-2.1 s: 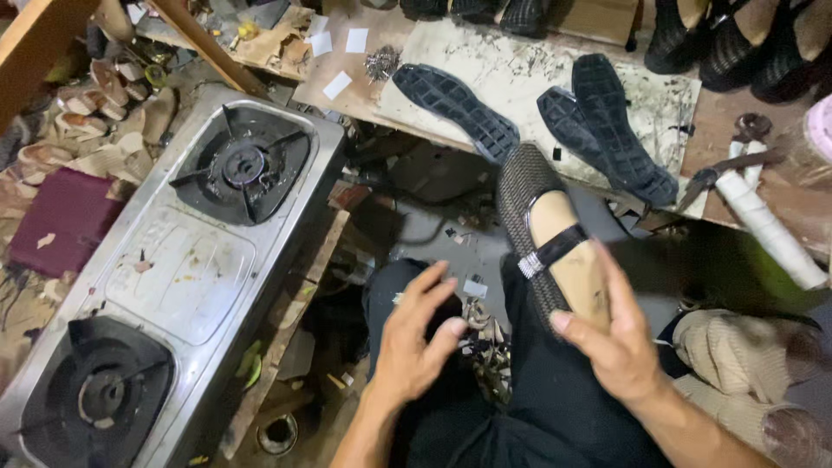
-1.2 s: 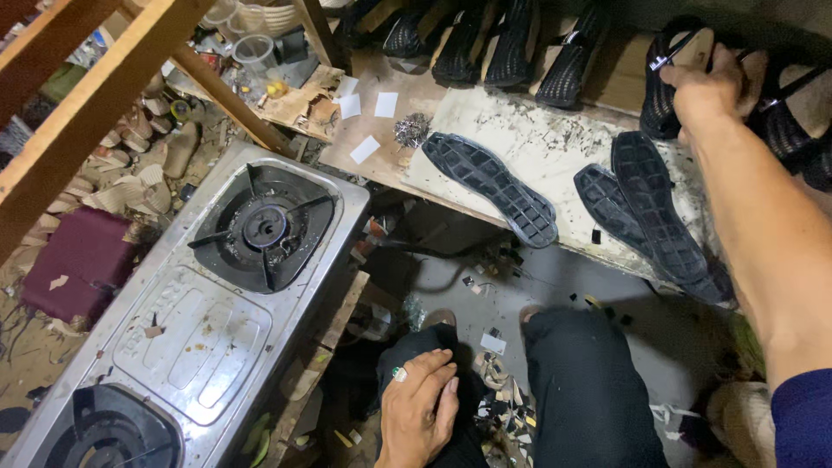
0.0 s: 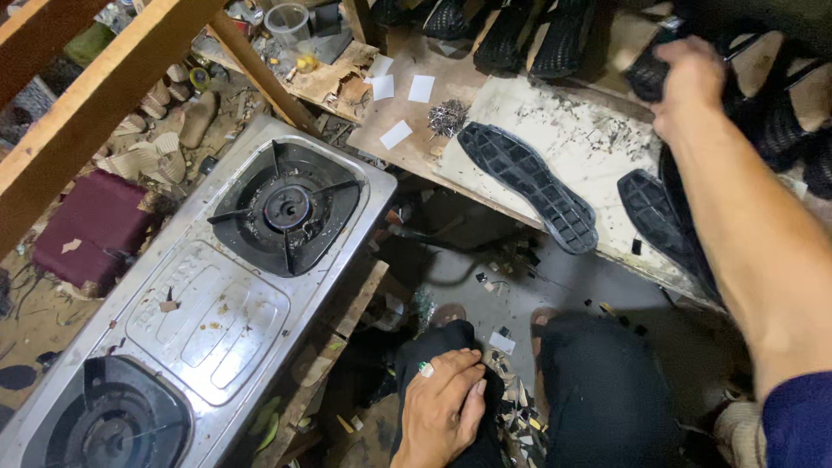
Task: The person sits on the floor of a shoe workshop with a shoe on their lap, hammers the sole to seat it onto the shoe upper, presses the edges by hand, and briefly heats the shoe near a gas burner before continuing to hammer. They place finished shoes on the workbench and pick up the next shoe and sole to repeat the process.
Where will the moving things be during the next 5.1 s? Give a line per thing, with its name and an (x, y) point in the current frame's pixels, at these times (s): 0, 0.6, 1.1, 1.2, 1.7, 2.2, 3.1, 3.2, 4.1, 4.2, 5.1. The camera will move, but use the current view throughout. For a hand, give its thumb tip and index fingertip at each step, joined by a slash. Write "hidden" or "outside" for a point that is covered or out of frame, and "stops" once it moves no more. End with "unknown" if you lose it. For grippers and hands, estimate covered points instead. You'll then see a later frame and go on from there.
black woven strap shoe on a last: (659, 55) (517, 327) (319, 126) (299, 109) (219, 208) (218, 221) outside outside hidden hidden hidden
black rubber sole: (684, 208) (684, 208) (684, 208) hidden hidden hidden (684, 184) (682, 174) (443, 341) (427, 326) (145, 204)
left hand: (481, 385)/(479, 369) (521, 407)/(517, 377) (303, 210)/(279, 189) (285, 162)/(257, 148) (190, 226)/(171, 222) (187, 256)/(164, 248) outside outside (463, 341)/(462, 306) (455, 330)/(457, 297) (433, 332)/(435, 327)
right hand: (653, 31)/(657, 17) (558, 412)/(558, 345) (556, 426)/(553, 393) (551, 418)/(548, 388) (543, 419)/(540, 390) (530, 422)/(525, 388) (648, 232)/(679, 199) (625, 224)/(655, 193) (493, 374)/(480, 329) (472, 364)/(458, 319) (179, 208)/(187, 201)

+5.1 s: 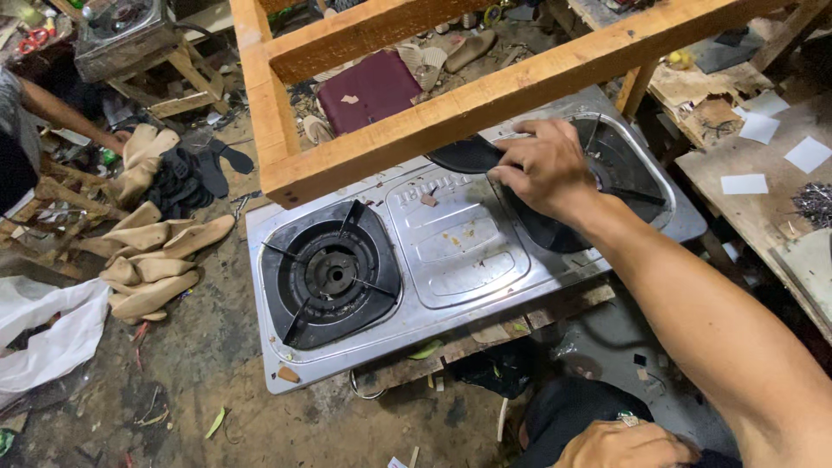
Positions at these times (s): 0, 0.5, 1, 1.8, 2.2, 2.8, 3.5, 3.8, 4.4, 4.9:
black rubber sole: (478, 156) (611, 173) (700, 277) outside outside outside outside outside outside outside
left hand: (670, 467)/(674, 464) outside outside outside outside outside outside outside outside outside
right hand: (498, 174)/(505, 171) (646, 209)/(657, 200) (715, 335)/(749, 268) outside outside outside outside outside outside outside

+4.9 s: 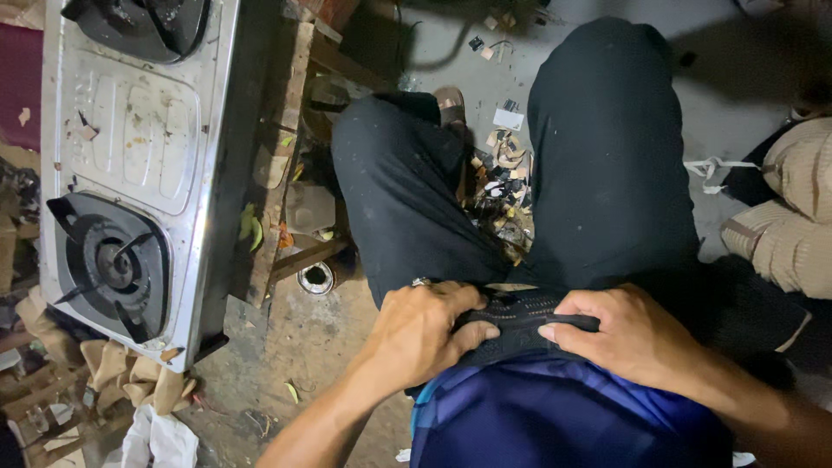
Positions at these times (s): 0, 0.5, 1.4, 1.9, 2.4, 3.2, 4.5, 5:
black woven strap shoe on a last: (517, 309) (530, 201) (534, 200) (525, 234) (502, 259) (462, 310) (470, 326) (501, 335)
black rubber sole: (517, 338) (550, 235) (539, 237) (530, 262) (513, 272) (467, 337) (483, 359) (502, 362)
left hand: (491, 336)/(476, 308) (508, 290)/(479, 254) (548, 200)/(516, 177) (547, 236)/(543, 154) (498, 286)/(481, 216) (439, 357)/(434, 314) (458, 385)/(447, 357) (512, 377)/(504, 299)
right hand: (542, 335)/(558, 320) (592, 230)/(611, 173) (575, 215)/(585, 180) (575, 232)/(584, 201) (545, 281)/(559, 240) (493, 348)/(503, 313) (499, 348)/(529, 334) (521, 354)/(533, 336)

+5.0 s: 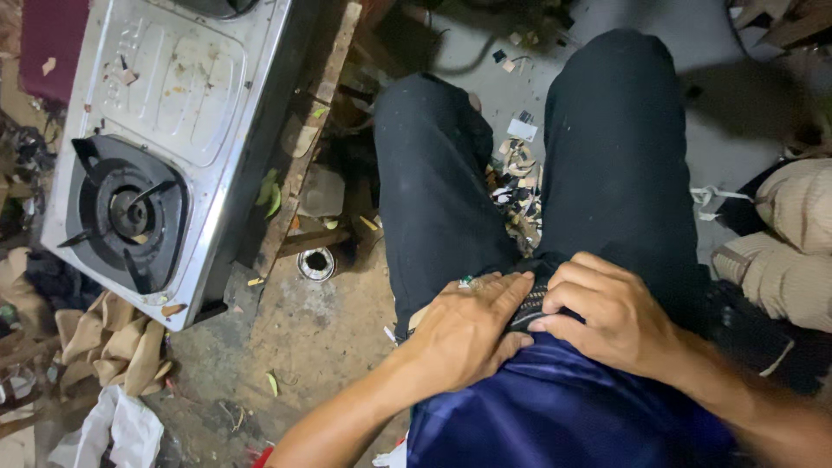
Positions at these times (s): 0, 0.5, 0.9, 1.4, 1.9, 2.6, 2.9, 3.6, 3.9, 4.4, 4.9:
black woven strap shoe on a last: (520, 307) (529, 314) (531, 315) (549, 311) (547, 324) (550, 326) (548, 327) (542, 320) (538, 241) (533, 258) (513, 275)
black rubber sole: (519, 332) (537, 337) (537, 339) hidden hidden hidden hidden (547, 336) (495, 249) (506, 262) (516, 275)
left hand: (528, 347)/(526, 272) (504, 349)/(514, 289) (504, 350)/(520, 286) (540, 348)/(554, 289) (536, 347)/(550, 308) (533, 355)/(544, 324) (536, 355)/(545, 323) (523, 334)/(524, 302) (483, 211)/(474, 119) (515, 208)/(495, 126) (455, 153)/(511, 158)
right hand: (537, 328)/(551, 310) (571, 335)/(572, 301) (566, 335)/(569, 302) (562, 332)/(575, 320) (552, 340)/(570, 325) (577, 351)/(575, 321) (567, 355)/(579, 333) (585, 310)/(561, 273) (560, 293)/(528, 247) (554, 297)/(541, 260) outside

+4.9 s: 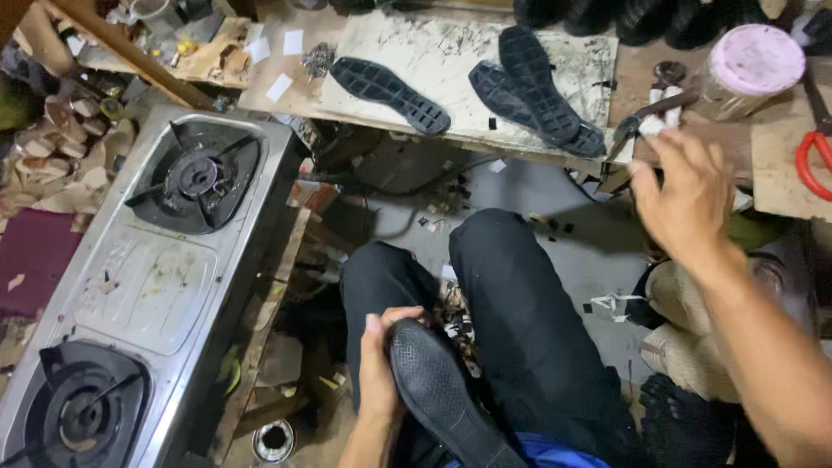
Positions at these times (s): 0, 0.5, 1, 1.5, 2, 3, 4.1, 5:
black woven strap shoe on a last: (442, 396) (490, 388) (486, 362) (474, 359) (472, 358) (484, 365) (505, 364) (460, 349)
black rubber sole: (445, 396) hidden hidden hidden hidden hidden (540, 348) (484, 346)
hammer with white-wrapped handle: (654, 124) (602, 338) (566, 353) (548, 323) (551, 308) (577, 376) (623, 441) (553, 370)
left hand: (381, 310)/(423, 306) (445, 295)/(458, 295) (464, 275)/(471, 284) (464, 281)/(468, 286) (465, 287)/(468, 291) (514, 392)/(491, 325) (477, 407)/(507, 376) (453, 362)/(503, 372)
right hand: (635, 166)/(651, 144) (595, 304)/(582, 276) (542, 349)/(534, 337) (529, 317)/(518, 319) (514, 316)/(505, 322) (550, 387)/(535, 351) (579, 456)/(583, 387) (530, 377)/(526, 364)

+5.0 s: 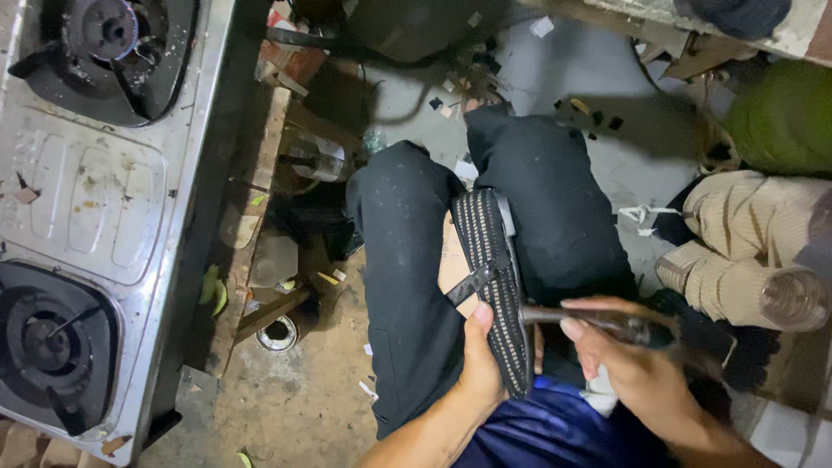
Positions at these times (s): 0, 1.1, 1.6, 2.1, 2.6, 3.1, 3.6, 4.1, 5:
black woven strap shoe on a last: (486, 286) (506, 334) (504, 319) (503, 313) (496, 299) (512, 437) (523, 456) (488, 292) (491, 280)
black rubber sole: (516, 286) (533, 329) (531, 316) (531, 307) (526, 291) (558, 435) (577, 458) (517, 294) (523, 280)
hammer with white-wrapped handle: (608, 338) (611, 344) (614, 321) (616, 290) (628, 282) (669, 406) outside (650, 378) (632, 323)
left hand: (477, 302)/(534, 315) (484, 265)/(486, 241) (488, 252)/(493, 241) (496, 273)/(495, 246) (507, 282)/(486, 233) outside/(521, 415) outside/(496, 412) (465, 304)/(524, 306) (482, 305)/(496, 282)
right hand: (573, 337)/(569, 318) (580, 331)/(560, 314) (577, 313)/(556, 296) (581, 286)/(555, 269) (580, 281)/(560, 262) (621, 418)/(587, 379) outside/(547, 397) (606, 373)/(585, 316) (575, 319)/(562, 317)

